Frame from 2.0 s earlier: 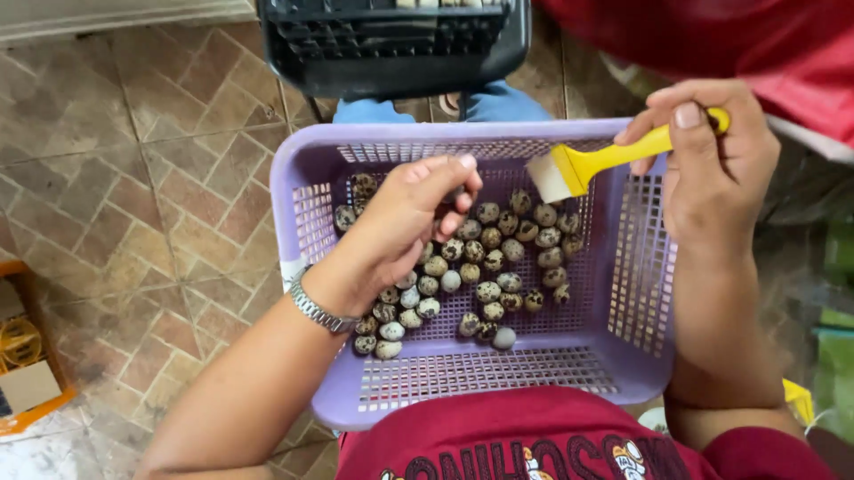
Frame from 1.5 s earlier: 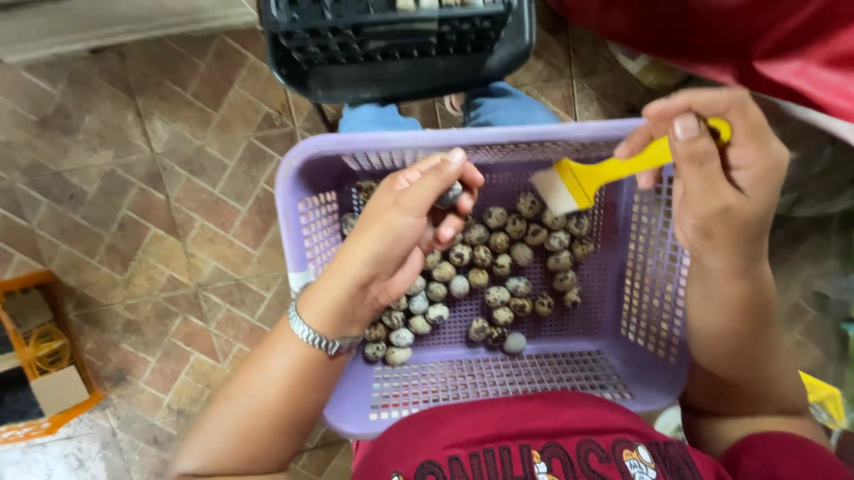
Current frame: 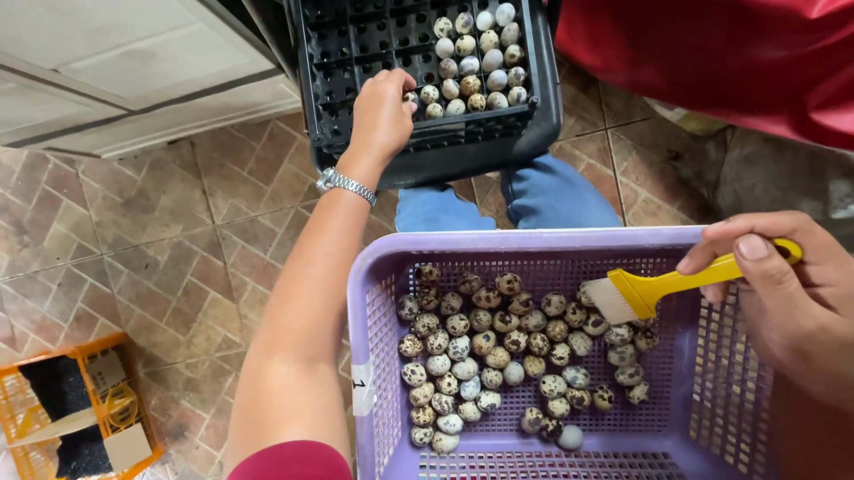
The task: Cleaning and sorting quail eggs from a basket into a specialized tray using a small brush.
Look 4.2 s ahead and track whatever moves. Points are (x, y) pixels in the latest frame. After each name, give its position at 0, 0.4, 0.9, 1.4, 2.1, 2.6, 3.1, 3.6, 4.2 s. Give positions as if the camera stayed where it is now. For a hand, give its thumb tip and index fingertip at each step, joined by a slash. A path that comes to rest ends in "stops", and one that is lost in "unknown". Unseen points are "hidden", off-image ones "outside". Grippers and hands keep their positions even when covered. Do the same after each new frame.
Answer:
yellow brush with white bristles: (683, 279) (684, 279) (688, 277) (688, 279) (695, 294) (734, 292) (696, 286) (678, 302) (721, 284)
speckled quail egg: (411, 100) (410, 96) (408, 93) (446, 137) (446, 137) hidden hidden hidden hidden
left hand: (410, 104)/(414, 89) (410, 101)/(412, 89) (414, 99)/(408, 68) (494, 242)/(510, 259) (556, 282)/(568, 289) (566, 312)/(574, 279) (552, 309)/(566, 277) (564, 313)/(570, 281) (567, 318)/(577, 281)
right hand: (745, 245)/(714, 238) (747, 248)/(713, 238) (751, 241)/(716, 234) (726, 240)/(702, 231) (713, 259)/(687, 245) (846, 260)/(783, 234) (763, 259)/(730, 245) (747, 276)/(711, 257) (822, 252)/(780, 227)

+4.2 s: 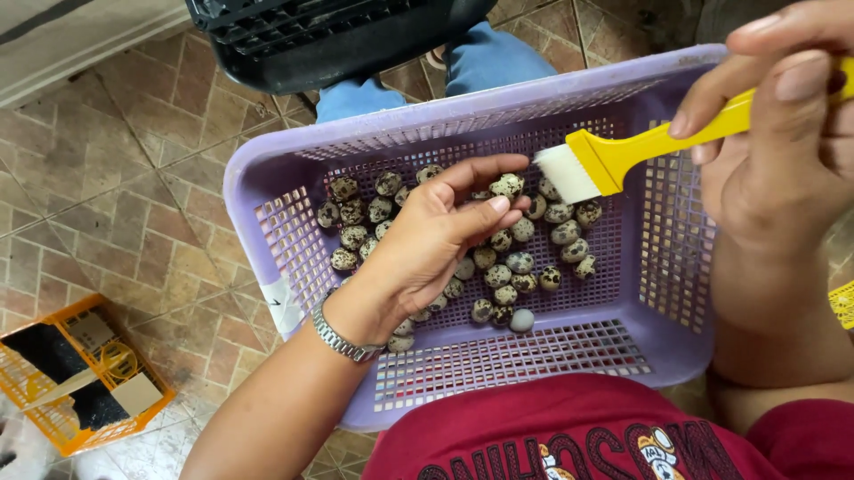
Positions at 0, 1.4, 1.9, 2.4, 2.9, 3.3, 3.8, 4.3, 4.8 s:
yellow brush with white bristles: (681, 133) (634, 152) (688, 125) (664, 128) (679, 125) (667, 128) (688, 128) (677, 123) (691, 116)
speckled quail egg: (507, 188) (507, 194) (513, 188) (515, 189) (510, 184) (516, 190) (513, 186) (517, 191) (488, 182)
right hand: (809, 61)/(759, 45) (710, 98)/(685, 79) (813, 43)/(763, 39) (752, 57)/(734, 55) (781, 57)/(754, 48) (758, 61)/(741, 51) (810, 46)/(763, 42) (786, 50)/(755, 43) (813, 33)/(770, 30)

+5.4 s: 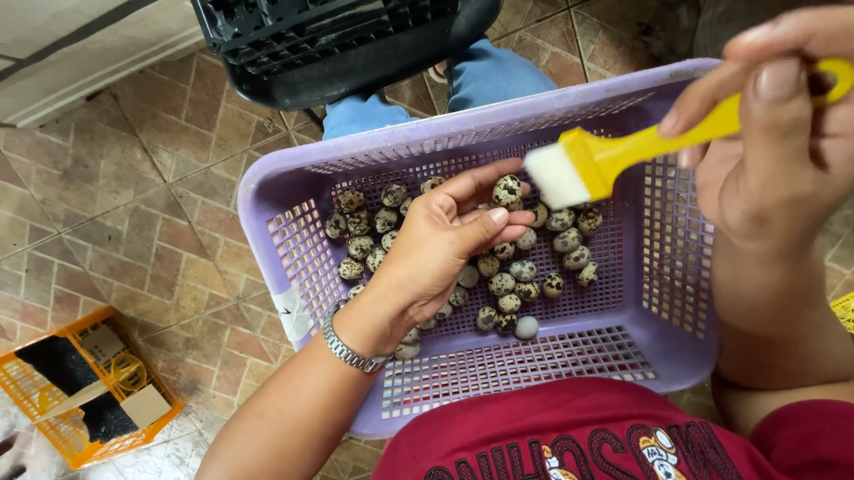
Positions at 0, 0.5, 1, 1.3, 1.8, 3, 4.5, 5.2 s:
yellow brush with white bristles: (678, 136) (641, 171) (630, 160) (620, 170) (665, 133) (658, 130) (633, 156) (673, 137)
left hand: (513, 218)/(519, 163) (513, 223)/(527, 174) (519, 222)/(529, 182) (513, 217)/(524, 174) (515, 211)/(518, 167) (516, 213)/(526, 172) (512, 208)/(519, 177) (510, 205)/(514, 165)
right hand: (787, 60)/(746, 47) (704, 119)/(689, 101) (685, 98)/(667, 87) (674, 110)/(655, 102) (740, 69)/(721, 68) (740, 57)/(715, 56) (691, 89)/(673, 86) (779, 62)/(748, 59)

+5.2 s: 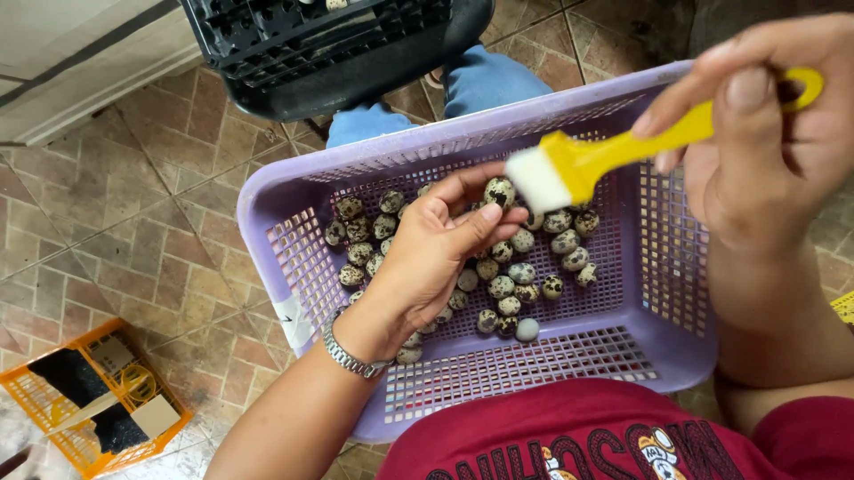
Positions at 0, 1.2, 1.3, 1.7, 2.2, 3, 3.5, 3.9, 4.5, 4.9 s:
yellow brush with white bristles: (654, 139) (657, 114) (646, 119) (614, 125) (607, 139) (644, 132) (598, 171) (601, 179) (620, 154) (626, 155)
speckled quail egg: (499, 193) (480, 184) (484, 185) (479, 174) (487, 182) (487, 184) (496, 189) (503, 192) (500, 198) (502, 201)
left hand: (501, 210)/(505, 169) (487, 199)/(492, 157) (488, 200)/(495, 159) (480, 196)/(481, 149) (489, 204)/(490, 156) (487, 202)/(496, 159) (492, 206)/(515, 169) (489, 209)/(516, 173) (494, 206)/(511, 178) (498, 211)/(513, 181)
right hand: (751, 65)/(724, 62) (770, 46)/(752, 24) (768, 53)/(735, 30) (722, 67)/(700, 35) (666, 97)/(678, 63) (701, 53)/(699, 42) (705, 116)/(682, 103) (715, 111)/(685, 103) (736, 84)/(709, 54) (740, 84)/(723, 62)

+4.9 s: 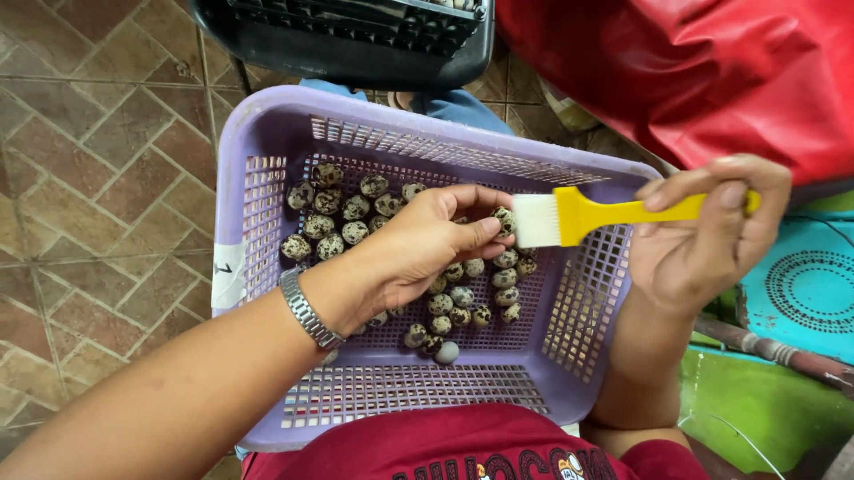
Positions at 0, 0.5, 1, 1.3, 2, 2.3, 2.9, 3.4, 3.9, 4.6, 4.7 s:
yellow brush with white bristles: (632, 212) (635, 208) (634, 208) (633, 207) (633, 208) (620, 216) (633, 218) (611, 230) (627, 205) (596, 211) (596, 212)
left hand: (499, 227)/(516, 206) (499, 225)/(518, 208) (501, 226)/(519, 208) (500, 226)/(519, 210) (502, 228)/(519, 211) (507, 227)/(516, 219) (497, 220)/(509, 196) (497, 220)/(507, 198) (497, 222)/(511, 201) (487, 211)/(505, 189) (488, 211)/(503, 191)
right hand: (735, 187)/(719, 171) (720, 174)/(702, 168) (717, 171)/(700, 165) (717, 170)/(697, 164) (717, 171)/(697, 165) (725, 210)/(700, 196) (740, 186)/(701, 172) (692, 184)/(655, 183) (746, 190)/(705, 181) (677, 194)/(649, 186) (670, 194)/(646, 185)

